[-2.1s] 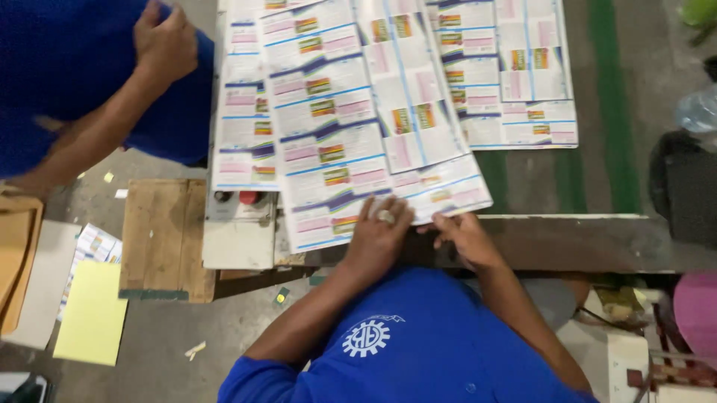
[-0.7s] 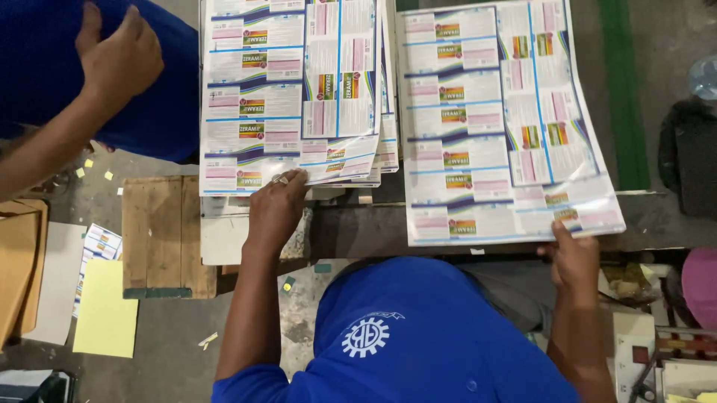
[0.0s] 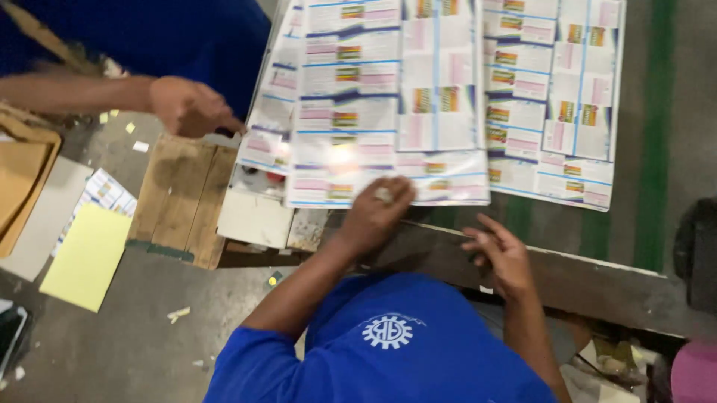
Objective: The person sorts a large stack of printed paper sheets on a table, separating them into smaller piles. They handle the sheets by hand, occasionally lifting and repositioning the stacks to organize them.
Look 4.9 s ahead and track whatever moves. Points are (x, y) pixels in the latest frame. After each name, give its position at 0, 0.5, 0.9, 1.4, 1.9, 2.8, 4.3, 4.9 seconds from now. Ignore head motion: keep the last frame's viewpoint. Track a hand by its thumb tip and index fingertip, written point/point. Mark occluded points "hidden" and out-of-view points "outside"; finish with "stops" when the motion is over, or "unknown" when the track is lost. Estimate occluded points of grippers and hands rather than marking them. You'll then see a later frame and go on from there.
printed label sheet: (390, 87) (471, 123) (547, 177) (539, 170) (535, 125) hidden hidden hidden
printed label sheet: (272, 101) (272, 101) (341, 94) (366, 74) (357, 74) (494, 118) (547, 4) (547, 4)
printed label sheet: hidden hidden hidden hidden hidden (325, 83) (370, 87) (412, 116)
left hand: (396, 207)/(411, 188) (386, 209)/(383, 182) (348, 191)/(355, 172) (341, 175)/(343, 166) (337, 178)/(343, 165) (371, 182)/(362, 151) (373, 203)/(381, 187) (360, 150)/(345, 122)
right hand: (488, 233)/(486, 218) (538, 232)/(544, 217) (598, 293)/(599, 285) (589, 284)/(586, 277) (590, 246)/(587, 240) (560, 241)/(565, 228) (531, 237)/(535, 222) (479, 215)/(476, 208)

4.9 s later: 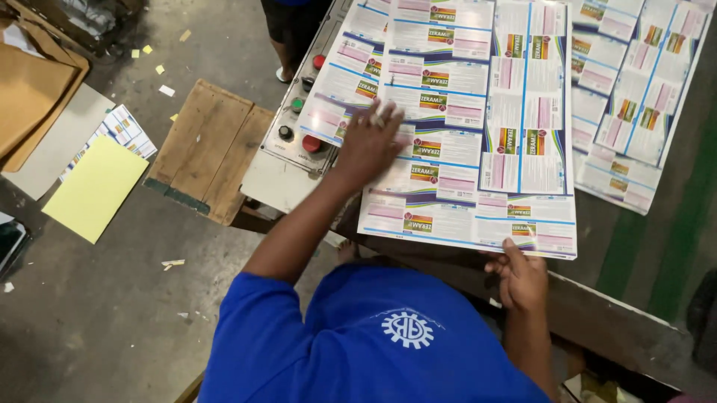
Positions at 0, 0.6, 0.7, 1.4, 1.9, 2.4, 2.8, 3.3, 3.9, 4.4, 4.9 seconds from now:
printed label sheet: (476, 125) (586, 198) (582, 199) (602, 165) (651, 27) (651, 27) (651, 27) (651, 27) (651, 27) hidden hidden
printed label sheet: (347, 78) (347, 78) (440, 68) (453, 65) (498, 99) (569, 167) (611, 207) (673, 185) outside stops
printed label sheet: hidden hidden hidden hidden (384, 69) (384, 69) (473, 30) (512, 49) (508, 88) (531, 153) (593, 206)
left hand: (405, 148)/(397, 116) (373, 167)/(379, 140) (371, 163)/(377, 142) (357, 156)/(363, 146) (435, 217)/(452, 200) (395, 185)/(394, 150) (382, 148)/(386, 139) (380, 155)/(385, 146) (422, 196)/(431, 184) (447, 217)/(451, 197) (397, 173)/(395, 140)
right hand: (508, 239)/(505, 231) (588, 321)/(589, 313) (588, 329)/(589, 321) (587, 274)/(585, 268) (509, 245)/(506, 227) (577, 289)/(582, 278) (596, 336)/(601, 324) (568, 318)/(573, 309) (569, 286)/(558, 279) (538, 259)/(539, 250) (587, 318)/(595, 305)

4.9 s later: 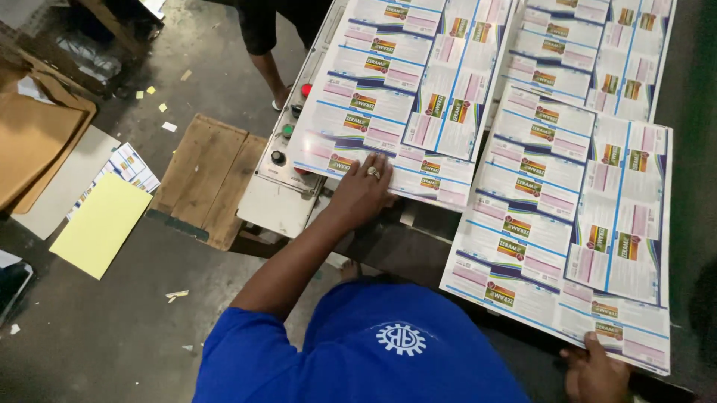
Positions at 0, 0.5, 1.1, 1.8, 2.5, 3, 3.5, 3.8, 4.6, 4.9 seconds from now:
printed label sheet: (571, 218) (591, 226) (621, 79) (621, 79) (621, 79) (621, 79) hidden hidden hidden hidden
printed label sheet: (409, 90) (457, 100) (440, 102) (525, 171) (578, 231) (583, 212) (596, 89) stops
printed label sheet: hidden hidden hidden (383, 87) (413, 92) (419, 101) (430, 111) (464, 134) (567, 218) (580, 229)
printed label sheet: hidden hidden hidden hidden hidden hidden hidden (344, 110) (400, 99) (415, 100)
left hand: (389, 195)/(386, 164) (382, 187)/(392, 176) (380, 194)/(389, 182) (413, 205)/(413, 178) (385, 173)/(390, 162) (381, 189)/(386, 177) (396, 201)/(407, 187) (455, 250)/(462, 233) (365, 185)/(372, 170) (368, 173)/(372, 163)
right hand: (590, 334)/(598, 321) (587, 353)/(590, 345) (583, 297)/(582, 288) (553, 291)/(556, 283) (593, 355)/(596, 347) (581, 326)/(584, 318) (570, 296)/(579, 286) (500, 271)/(501, 247) (602, 345)/(603, 333) (602, 361)/(600, 351)

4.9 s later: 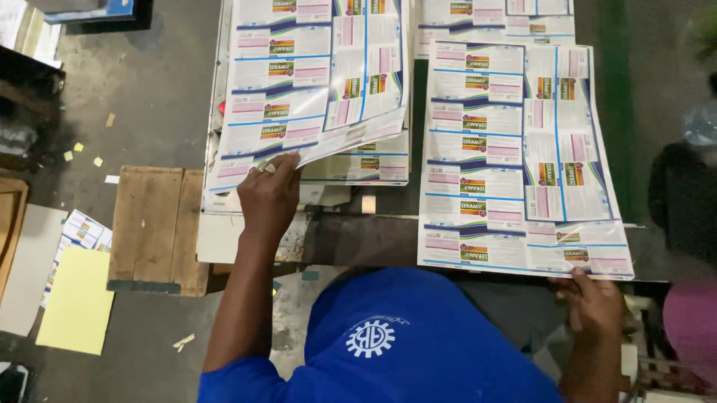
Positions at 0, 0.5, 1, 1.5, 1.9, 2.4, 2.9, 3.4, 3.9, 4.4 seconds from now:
printed label sheet: (518, 159) (508, 127) (491, 10) (491, 10) (491, 10) (491, 10) (491, 10) hidden hidden hidden
printed label sheet: (314, 78) (322, 81) (367, 94) (456, 122) (505, 149) (509, 153) (499, 111) (516, 68) stops
printed label sheet: hidden hidden (212, 115) (212, 115) (286, 80) (320, 72) (320, 67) (347, 123) (413, 137) (492, 144)
left hand: (297, 168)/(296, 157) (308, 180)/(309, 169) (383, 207)/(385, 189) (342, 181)/(332, 161) (303, 175)/(299, 157) (299, 175)/(301, 171) (292, 168)/(295, 157) (406, 222)/(406, 204) (212, 177)/(198, 173) (220, 187)/(208, 189)
right hand: (577, 269)/(573, 261) (560, 228)/(557, 220) (480, 219)/(476, 203) (520, 223)/(525, 212) (558, 252)/(563, 243) (560, 255)/(562, 247) (549, 210)/(549, 203) (464, 211)/(456, 198) (534, 225)/(534, 213) (558, 262)/(559, 253)

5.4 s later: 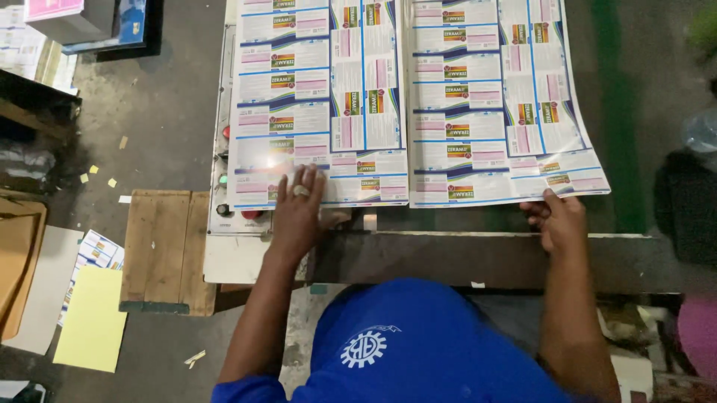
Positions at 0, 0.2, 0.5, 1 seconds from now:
printed label sheet: (499, 95) (522, 48) stops
printed label sheet: (319, 101) (319, 92) (331, 100) (407, 136)
left hand: (335, 210)/(317, 176) (333, 208)/(329, 185) (350, 195)/(352, 183) (391, 211)/(388, 189)
right hand: (547, 193)/(544, 186) (545, 202)/(549, 190) (484, 219)/(480, 206) (492, 218)/(489, 211)

